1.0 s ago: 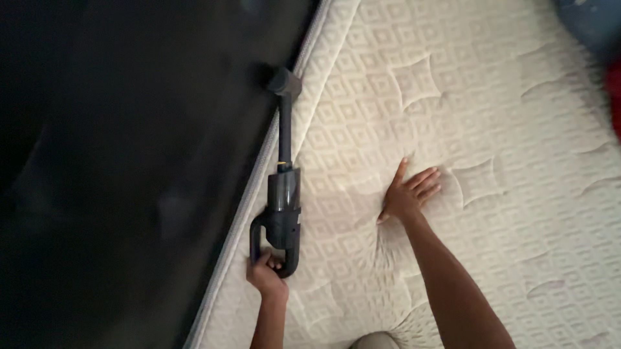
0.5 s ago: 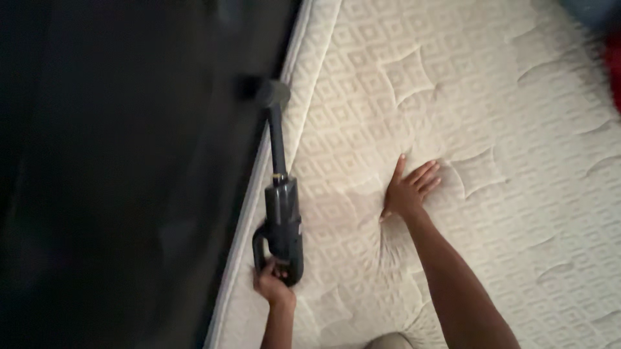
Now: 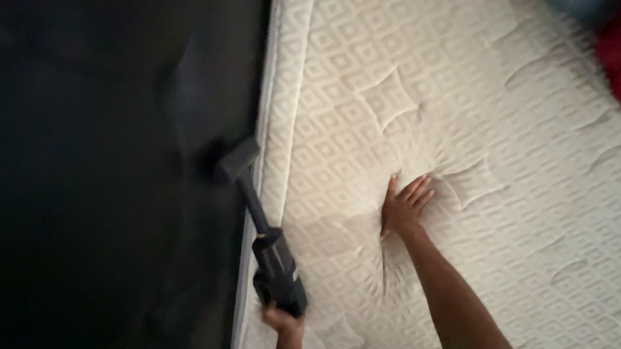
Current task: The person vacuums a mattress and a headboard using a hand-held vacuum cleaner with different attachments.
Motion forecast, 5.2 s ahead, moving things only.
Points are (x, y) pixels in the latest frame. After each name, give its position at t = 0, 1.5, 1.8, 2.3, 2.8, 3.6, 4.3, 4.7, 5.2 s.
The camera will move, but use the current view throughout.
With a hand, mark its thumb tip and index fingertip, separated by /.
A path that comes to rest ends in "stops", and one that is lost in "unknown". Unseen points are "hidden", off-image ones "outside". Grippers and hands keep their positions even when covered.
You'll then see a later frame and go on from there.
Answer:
black hand-held vacuum cleaner: (272, 250) (269, 274) (256, 287) (226, 252) (193, 322) (112, 329) outside (75, 310) outside
left hand: (275, 292)/(272, 282) (257, 323)/(258, 329) (250, 327)/(250, 332) (234, 302)/(230, 308) outside (166, 345)/(163, 347) outside (147, 334)/(144, 341) outside
right hand: (378, 235)/(397, 175) (373, 241)/(398, 184) (330, 253)/(351, 214) (217, 296)/(247, 249) outside/(189, 343) outside/(128, 341) outside outside/(101, 318) outside

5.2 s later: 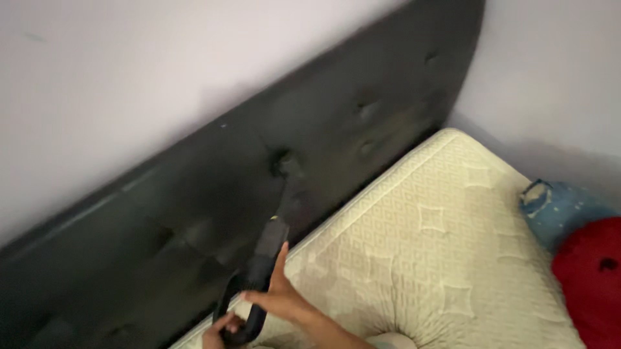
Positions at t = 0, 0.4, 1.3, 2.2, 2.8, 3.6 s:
black hand-held vacuum cleaner: (269, 242) (271, 237) (295, 200) (298, 163) (298, 213) (272, 293)
left hand: (229, 306)/(223, 311) (244, 307)/(239, 314) (268, 274)/(266, 275) (260, 211)/(257, 214) (262, 265)/(257, 269) (244, 346)/outside
right hand: (244, 292)/(291, 246) (253, 280)/(292, 240) (278, 232)/(313, 194) (292, 167)/(314, 144) (292, 228)/(319, 201) (259, 316)/(287, 290)

